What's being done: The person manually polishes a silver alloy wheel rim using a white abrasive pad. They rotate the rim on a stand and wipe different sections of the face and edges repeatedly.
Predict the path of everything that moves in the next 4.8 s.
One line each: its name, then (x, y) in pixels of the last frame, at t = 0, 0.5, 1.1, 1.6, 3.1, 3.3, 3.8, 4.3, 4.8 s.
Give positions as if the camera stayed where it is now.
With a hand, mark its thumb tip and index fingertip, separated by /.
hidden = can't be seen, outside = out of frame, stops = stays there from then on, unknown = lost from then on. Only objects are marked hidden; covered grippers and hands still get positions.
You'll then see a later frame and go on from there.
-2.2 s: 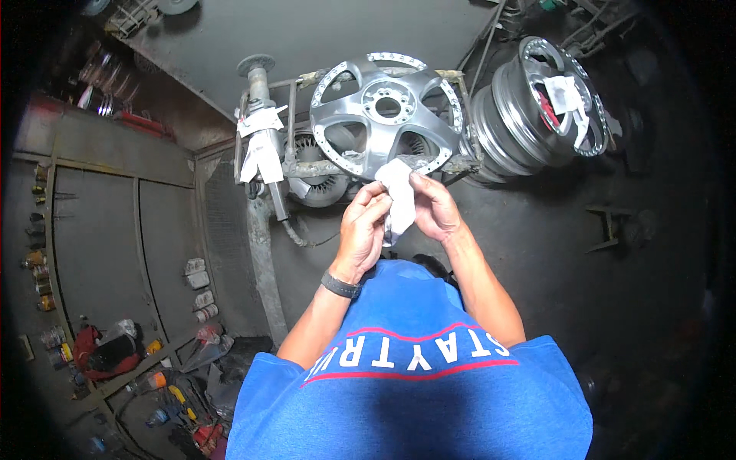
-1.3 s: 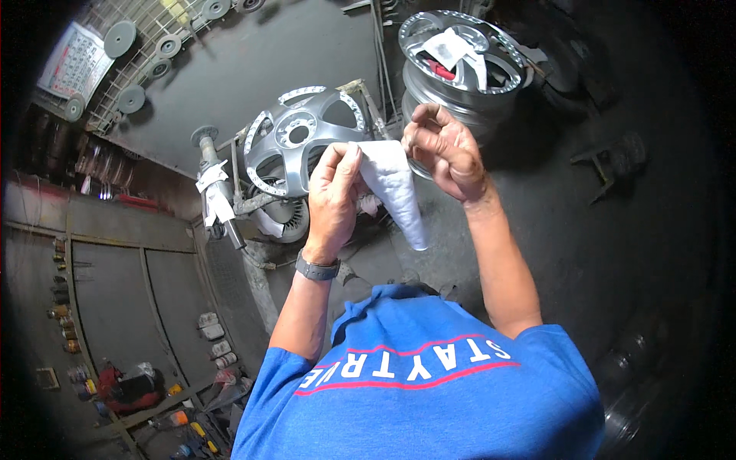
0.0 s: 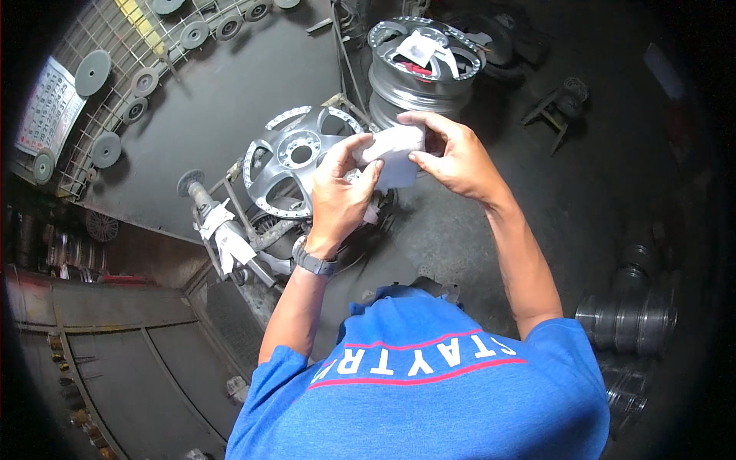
white abrasive pad: (391, 153) (385, 152) (393, 182) (403, 213) (377, 244) (374, 240) (381, 249) (362, 222) (343, 174)
left hand: (382, 165)/(370, 139) (358, 163)/(353, 150) (353, 163)/(375, 161) (367, 211)/(375, 197) (366, 233)/(370, 223) (359, 229)/(364, 219) (364, 248)/(360, 236) (351, 223)/(351, 217) (324, 172)/(322, 168)
right hand: (414, 156)/(403, 121) (408, 141)/(403, 126) (415, 146)/(404, 145) (425, 199)/(417, 182) (379, 228)/(372, 223) (388, 229)/(384, 226) (380, 245)/(371, 237) (361, 220)/(354, 216) (341, 172)/(334, 175)

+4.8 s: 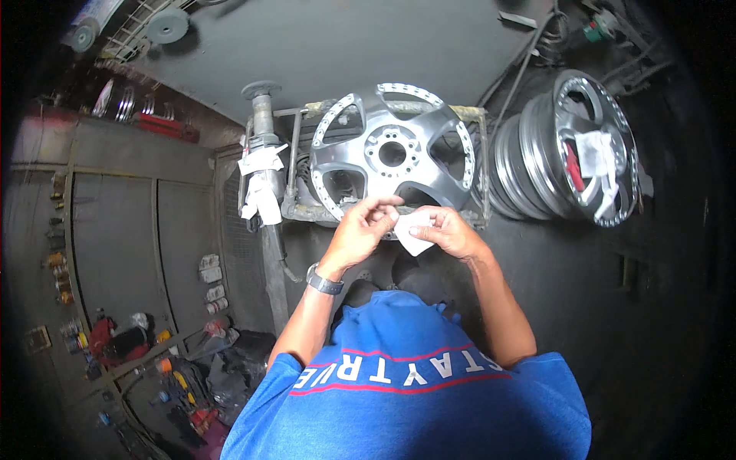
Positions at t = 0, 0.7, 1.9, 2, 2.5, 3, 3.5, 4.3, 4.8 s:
white abrasive pad: (413, 232) (380, 124) (381, 123) (386, 135) (364, 96) (364, 96) (382, 112) (386, 89) (374, 93)
left hand: (396, 219)/(398, 208) (320, 217)/(322, 214) (308, 194)/(309, 192) stops
right hand: (412, 229)/(405, 220) (388, 134)/(378, 116) (375, 145)/(380, 119) (379, 155)/(384, 127) (357, 107)/(367, 95) (359, 106)/(368, 92) (374, 129)/(382, 107) (379, 91)/(392, 88) (370, 97)/(374, 93)

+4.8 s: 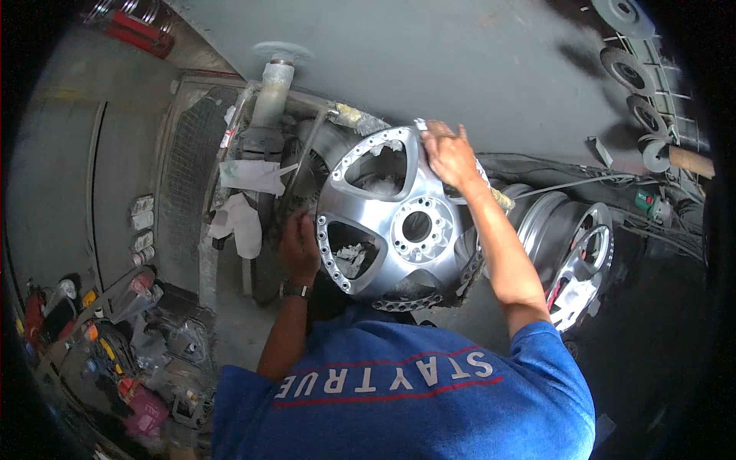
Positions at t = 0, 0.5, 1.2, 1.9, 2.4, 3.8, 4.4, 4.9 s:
white abrasive pad: (424, 128) (424, 138) (432, 199) (434, 196) (428, 163) (428, 185) (436, 199) (420, 179)
right hand: (420, 135)/(421, 123) (425, 154)/(426, 136) (425, 214)/(432, 190) (424, 210)/(433, 185) (423, 181)/(428, 158) (407, 205)/(421, 179) (422, 216)/(429, 191) (410, 205)/(417, 180)

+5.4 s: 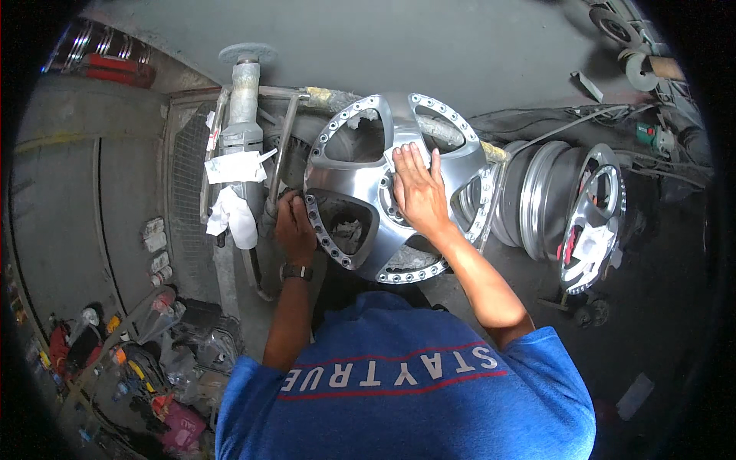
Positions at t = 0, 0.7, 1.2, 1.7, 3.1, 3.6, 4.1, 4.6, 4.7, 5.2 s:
white abrasive pad: (407, 156) (383, 93) (400, 166) (433, 161) (411, 140) (400, 113) (384, 92) (410, 145) (409, 122) (428, 160)
right hand: (398, 174)/(400, 149) (390, 99)/(389, 92) (391, 187)/(391, 160) (409, 178)/(415, 152) (407, 153)/(411, 130) (399, 129)/(398, 110) (392, 98)/(390, 89) (404, 166)/(403, 141) (401, 145)/(403, 122) (411, 177)/(418, 153)

